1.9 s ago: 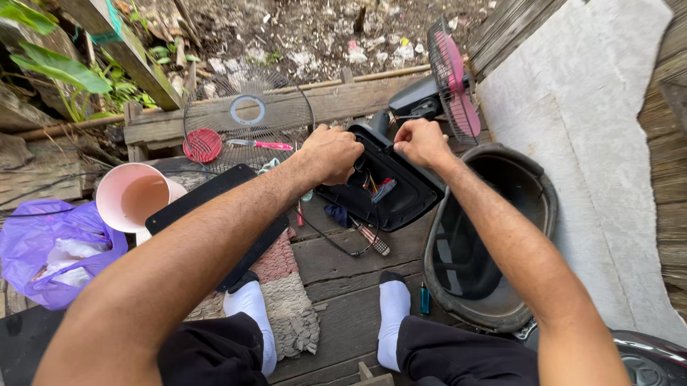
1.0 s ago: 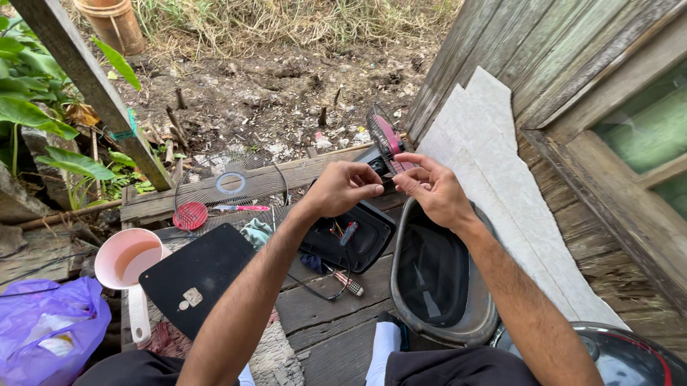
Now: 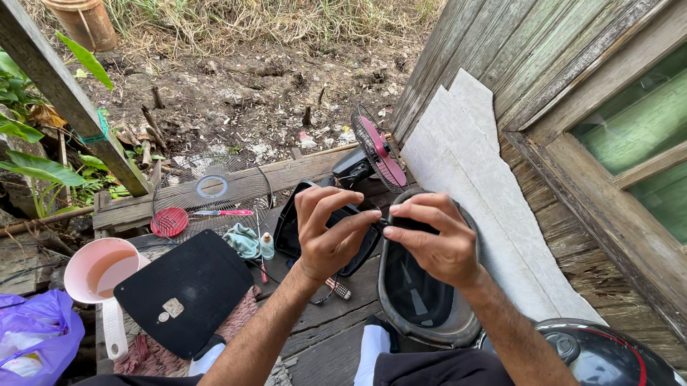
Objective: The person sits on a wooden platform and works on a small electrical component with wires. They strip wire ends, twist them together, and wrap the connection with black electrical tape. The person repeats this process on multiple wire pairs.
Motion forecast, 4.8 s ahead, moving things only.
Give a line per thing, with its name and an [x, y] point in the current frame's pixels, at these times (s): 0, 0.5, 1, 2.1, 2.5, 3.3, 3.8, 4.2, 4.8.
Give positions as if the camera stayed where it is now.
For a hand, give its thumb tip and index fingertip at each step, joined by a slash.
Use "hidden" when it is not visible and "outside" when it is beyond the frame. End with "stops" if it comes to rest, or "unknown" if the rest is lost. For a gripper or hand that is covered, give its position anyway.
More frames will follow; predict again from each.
black electrical cord with wire ends: [320, 301] [320, 301] [320, 301] [324, 259] [310, 248] [292, 248] [283, 248] stops
piece of black electrical tape: [383, 222] [386, 224] [366, 222] [349, 240] [338, 232] [289, 218] [283, 229] stops
left hand: [374, 219]/[376, 213] [356, 202]/[348, 190] [335, 244]/[333, 237] [326, 264]/[323, 263] [308, 251]/[306, 250] [288, 256]/[282, 233] [286, 255]/[276, 235] [286, 247]/[277, 237] [283, 247]/[273, 239]
right hand: [392, 236]/[388, 233] [388, 234]/[389, 229] [373, 229]/[368, 214] [354, 246]/[347, 234] [338, 240]/[338, 226] [294, 227]/[287, 211] [288, 239]/[281, 220] stops

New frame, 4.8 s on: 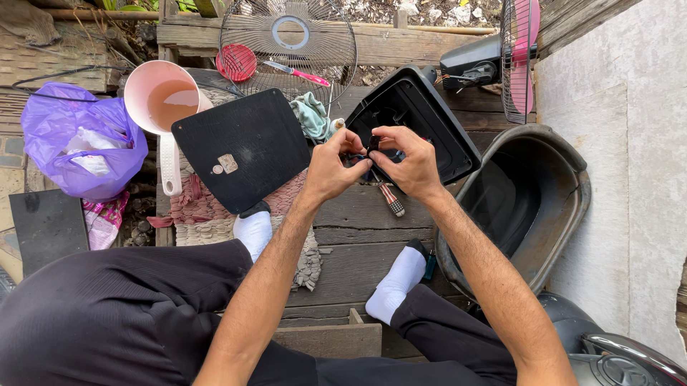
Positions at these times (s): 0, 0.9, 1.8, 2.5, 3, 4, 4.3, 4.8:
piece of black electrical tape: [372, 144] [372, 139] [366, 155] [369, 153] [364, 156] [364, 162] [365, 165] [369, 160]
left hand: [368, 162]/[358, 148] [366, 159]/[366, 153] [362, 159]/[361, 154] [364, 156]/[369, 156] [356, 155]/[363, 161] [357, 158]/[362, 158] [358, 161]/[357, 162] [358, 161]/[356, 161]
right hand: [372, 154]/[375, 132] [371, 153]/[372, 123] [372, 158]/[377, 129] [370, 157]/[368, 158] [369, 161]/[368, 164] [370, 172]/[374, 170] [370, 169]/[369, 168] [379, 155]/[369, 148]

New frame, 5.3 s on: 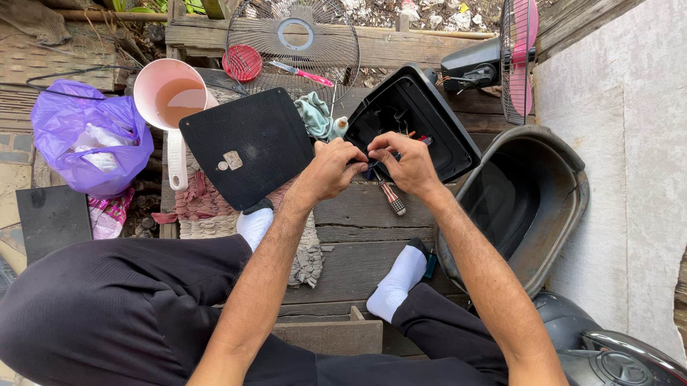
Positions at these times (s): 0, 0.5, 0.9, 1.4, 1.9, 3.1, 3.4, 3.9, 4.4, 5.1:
left hand: [367, 169]/[364, 166] [369, 163]/[359, 165] [368, 163]/[370, 154] [362, 156]/[362, 152] [360, 159]/[363, 161] [360, 162]/[363, 164] [356, 161]/[361, 159] [354, 163]/[358, 158] [364, 168]/[360, 158] [365, 157]/[362, 159]
right hand: [370, 152]/[371, 148] [368, 149]/[380, 116] [369, 147]/[384, 116] [365, 157]/[369, 125] [368, 157]/[381, 141] [366, 170]/[372, 168] [370, 161]/[377, 152] [378, 162]/[363, 152] [372, 153]/[373, 149] [373, 152]/[372, 159]

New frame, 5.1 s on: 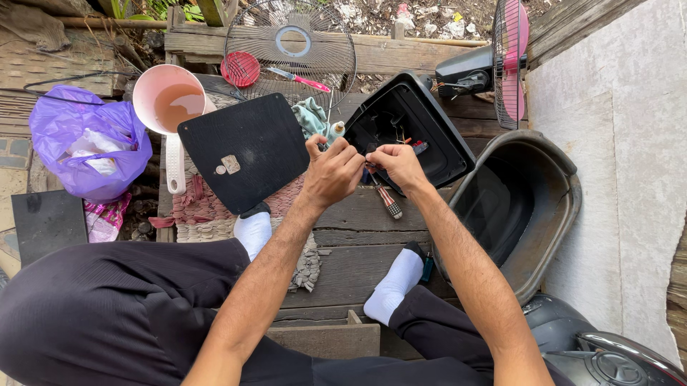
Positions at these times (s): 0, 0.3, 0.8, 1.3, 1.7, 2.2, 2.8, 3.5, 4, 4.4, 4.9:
black electrical cord with wire ends: [366, 161] [363, 160] [368, 154] [365, 155] [362, 156] [366, 160] [363, 167] [360, 166] [369, 175] stops
left hand: [362, 161]/[359, 162] [359, 160]/[360, 154] [363, 156]/[361, 153] [361, 159]/[360, 156] [361, 158]/[360, 158] [359, 162]/[363, 162] [357, 162]/[359, 172] [361, 152]/[365, 164] [371, 168]/[375, 173] [370, 162]/[358, 174] [368, 165]/[372, 172]
right hand: [370, 155]/[369, 162] [370, 159]/[375, 137] [372, 152]/[378, 148] [371, 157]/[382, 150] [373, 162]/[373, 156] [372, 161]/[381, 160] [369, 169]/[370, 165] [368, 172]/[372, 166] [369, 175]/[376, 181] [378, 184]/[389, 179] [375, 176]/[378, 174]

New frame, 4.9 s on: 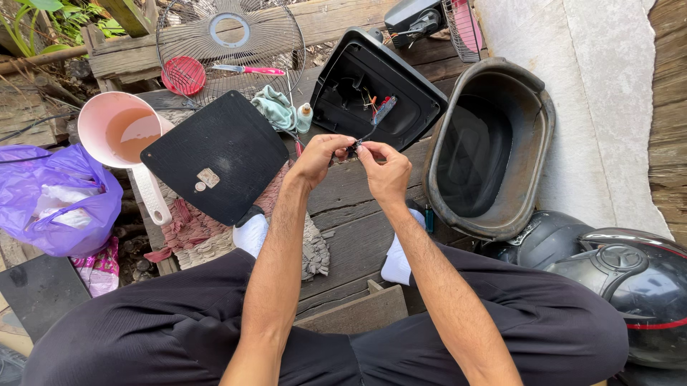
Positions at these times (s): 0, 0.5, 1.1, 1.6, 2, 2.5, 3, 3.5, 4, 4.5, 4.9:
black electrical cord with wire ends: [355, 146] [358, 150] [359, 149] [360, 143] [353, 140] [351, 133] [346, 127] [345, 130] stops
left hand: [350, 139]/[356, 144] [352, 145]/[358, 146] [356, 148]/[355, 146] [362, 150]/[352, 149] [353, 140]/[348, 138] [351, 134]/[345, 128] [343, 124]/[341, 130] [342, 124]/[342, 134] [356, 138]/[346, 117] [350, 137]/[340, 123] [346, 137]/[340, 124]
right hand: [361, 147]/[362, 144] [369, 146]/[363, 154] [369, 139]/[377, 128] [370, 126]/[368, 118] [356, 145]/[356, 132] [353, 138]/[354, 129] [348, 136]/[351, 129] [350, 134]/[350, 128] [354, 134]/[359, 131] [352, 135]/[355, 131] [353, 134]/[353, 118]

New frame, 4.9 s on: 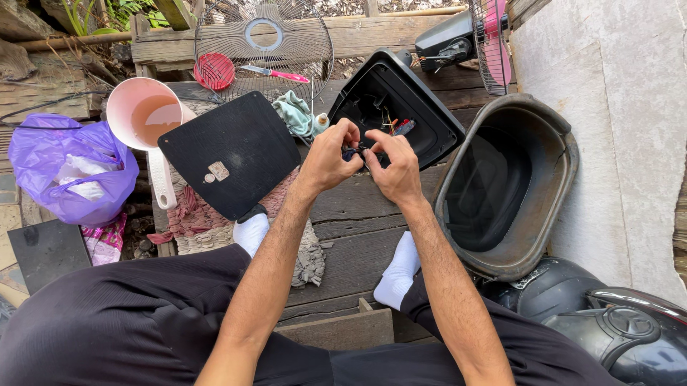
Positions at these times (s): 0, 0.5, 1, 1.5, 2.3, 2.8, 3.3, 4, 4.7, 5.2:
left hand: [358, 155]/[354, 140] [352, 145]/[337, 136] [361, 154]/[361, 142] [350, 151]/[350, 151] [352, 144]/[350, 160] [352, 142]/[349, 162] [353, 143]/[345, 162] [355, 144]/[348, 161] [345, 139]/[336, 159] [348, 142]/[352, 147]
right hand: [365, 152]/[368, 136] [374, 145]/[374, 139] [368, 151]/[368, 145] [360, 155]/[360, 149] [370, 155]/[368, 143] [361, 158]/[358, 152] [364, 155]/[362, 150] [360, 156]/[359, 152] [380, 141]/[379, 139] [357, 149]/[359, 143]

